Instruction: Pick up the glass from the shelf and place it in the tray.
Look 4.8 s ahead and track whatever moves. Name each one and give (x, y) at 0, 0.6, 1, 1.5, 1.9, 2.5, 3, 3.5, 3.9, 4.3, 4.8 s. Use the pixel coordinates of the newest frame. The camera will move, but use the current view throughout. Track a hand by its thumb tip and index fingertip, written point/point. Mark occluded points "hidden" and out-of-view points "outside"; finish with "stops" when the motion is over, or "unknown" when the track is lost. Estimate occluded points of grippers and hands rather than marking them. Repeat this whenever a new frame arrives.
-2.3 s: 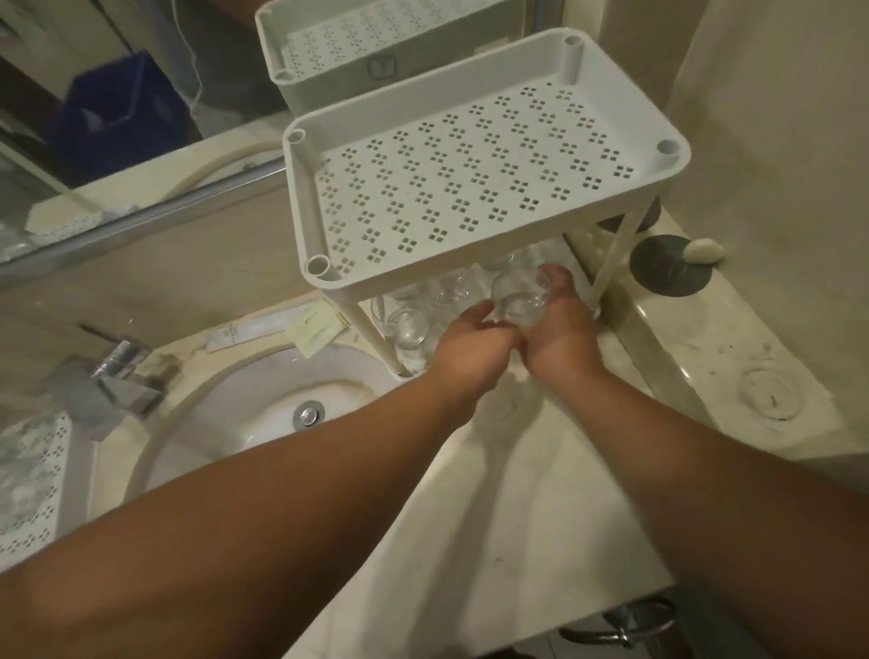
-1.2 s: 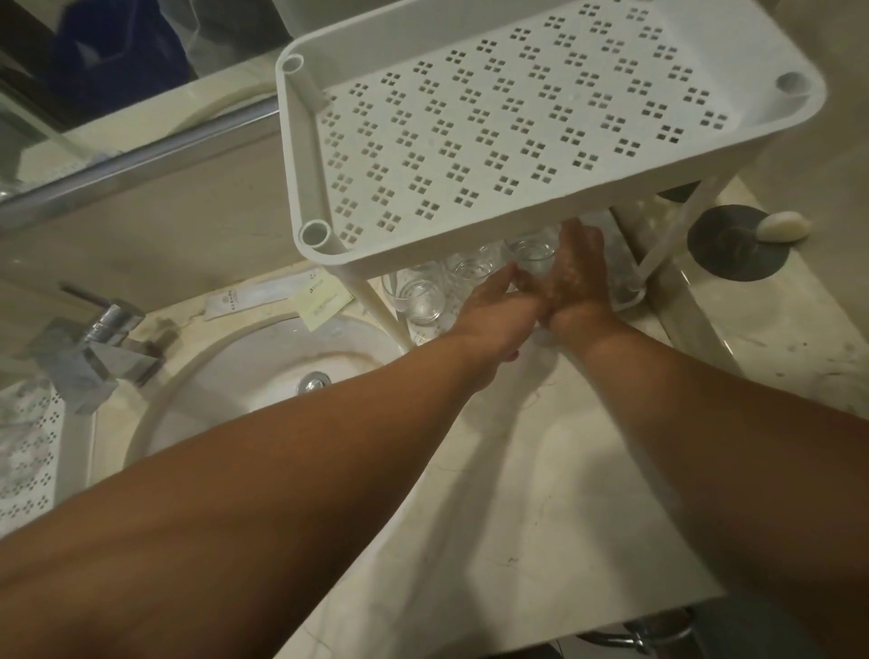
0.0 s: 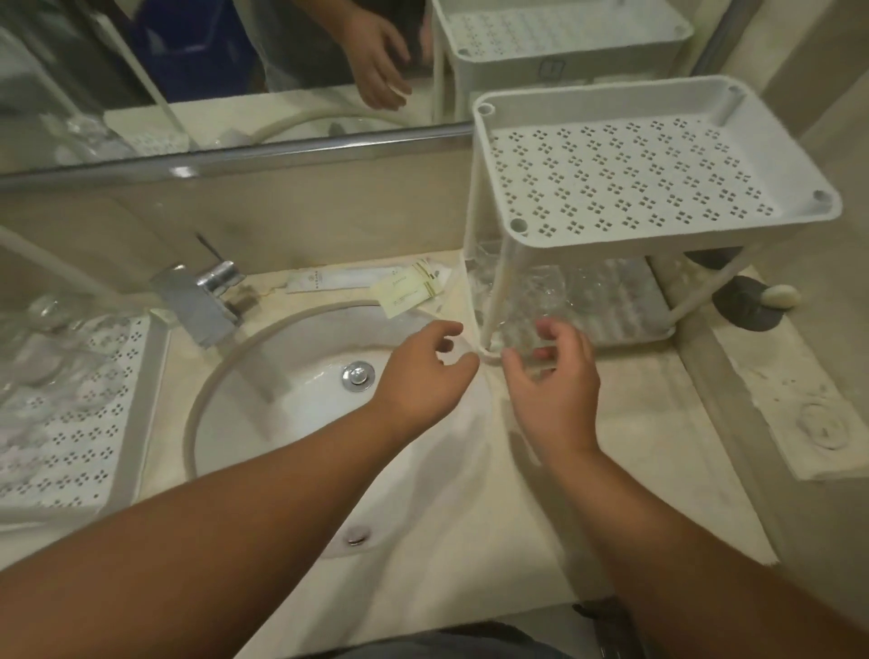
clear drinking glass: hidden outside outside outside outside outside outside outside outside outside (111, 372)
left hand: (472, 350)/(462, 321) (191, 330)/(190, 288) outside outside outside outside outside outside outside outside (70, 412)/(120, 335)
right hand: (506, 348)/(531, 324) (207, 337)/(219, 292) outside outside outside outside outside outside outside outside (64, 413)/(129, 314)

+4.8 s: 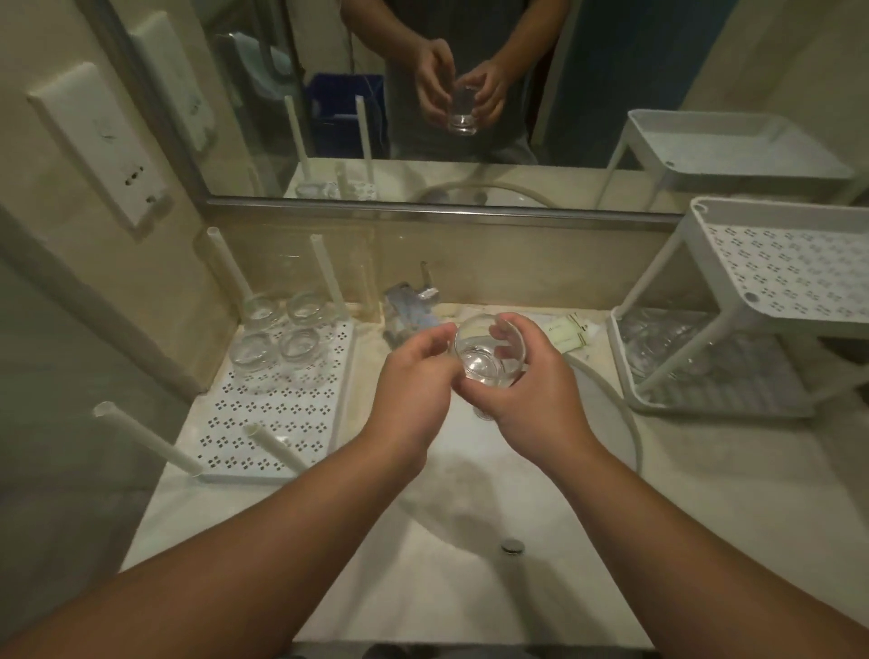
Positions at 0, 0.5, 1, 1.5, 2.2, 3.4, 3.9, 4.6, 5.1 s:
clear drinking glass: (487, 352) (695, 386) (814, 402) (826, 396) (807, 357) hidden (766, 341) (781, 339) (797, 343)
left hand: (462, 375)/(466, 328) (654, 403)/(654, 368) (808, 428)/(766, 389) (833, 409)/(796, 380) (826, 389)/(795, 351) (770, 378)/(770, 341) (766, 378)/(768, 344) (773, 377)/(767, 346) (791, 379)/(779, 339)
right hand: (446, 376)/(490, 315) (630, 402)/(674, 356) (739, 416)/(784, 381) (783, 406)/(834, 377) (790, 365)/(829, 326) unknown

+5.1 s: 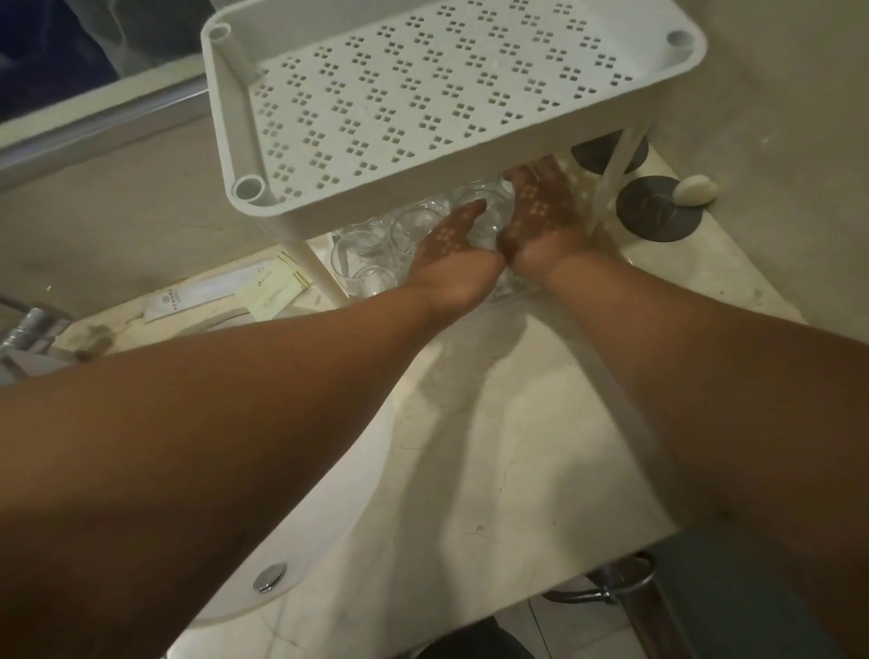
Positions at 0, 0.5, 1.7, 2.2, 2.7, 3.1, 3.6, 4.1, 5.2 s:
left hand: (498, 249)/(486, 192) (445, 311)/(434, 255) outside outside outside outside outside outside outside
right hand: (501, 234)/(508, 168) (471, 288)/(469, 235) outside outside outside outside outside outside outside

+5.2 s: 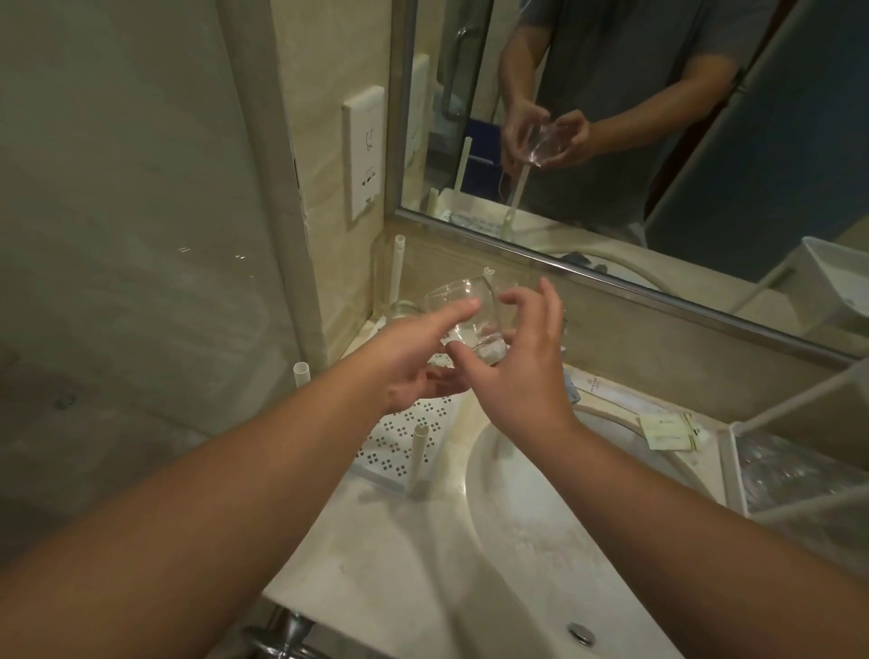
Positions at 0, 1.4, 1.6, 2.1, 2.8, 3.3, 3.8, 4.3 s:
clear drinking glass: (466, 319) (812, 501) outside outside outside outside outside outside
left hand: (485, 306)/(475, 325) (861, 547)/(800, 482) outside outside outside outside outside outside
right hand: (448, 348)/(492, 299) (798, 535)/(852, 480) outside outside outside outside outside outside

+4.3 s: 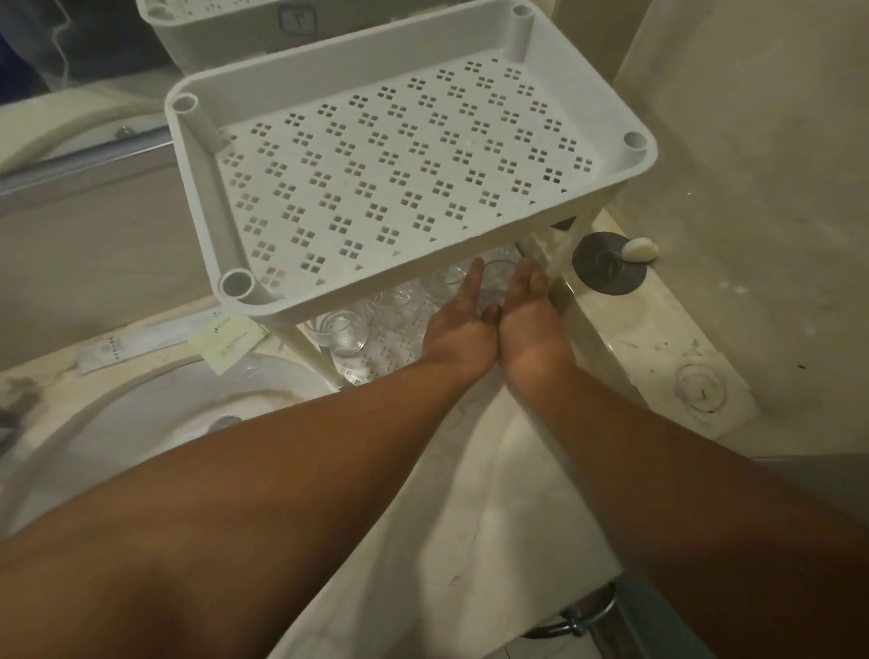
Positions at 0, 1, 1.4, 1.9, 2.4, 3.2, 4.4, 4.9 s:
clear drinking glass: (500, 279) (483, 305) (483, 305) hidden hidden hidden hidden hidden
left hand: (493, 298)/(477, 254) (280, 439)/(285, 389) (10, 525)/(24, 463) outside outside outside outside outside
right hand: (505, 314)/(510, 272) (311, 438)/(329, 397) (82, 527)/(86, 472) outside outside outside outside unknown

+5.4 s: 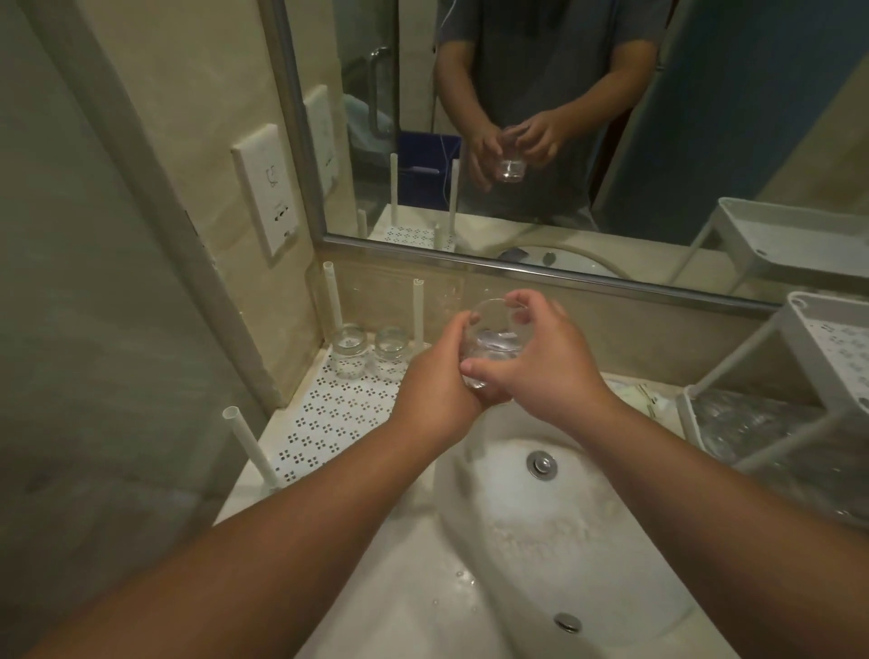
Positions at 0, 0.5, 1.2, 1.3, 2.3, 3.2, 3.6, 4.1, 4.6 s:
clear drinking glass: (494, 340) (624, 342) (868, 299) outside (836, 310) (853, 307) (853, 307) hidden hidden
left hand: (510, 388)/(483, 317) (643, 392)/(614, 309) outside/(848, 287) outside/(865, 286) (852, 350)/(817, 297) (758, 336)/(737, 292) (605, 334)/(593, 293) (444, 324)/(436, 305) (372, 354)/(367, 330)
right hand: (458, 366)/(502, 292) (599, 362)/(643, 289) (860, 298)/outside outside (842, 311)/outside (796, 307)/(830, 255) (631, 327)/(651, 271) (460, 322)/(466, 277) (394, 353)/(390, 319)

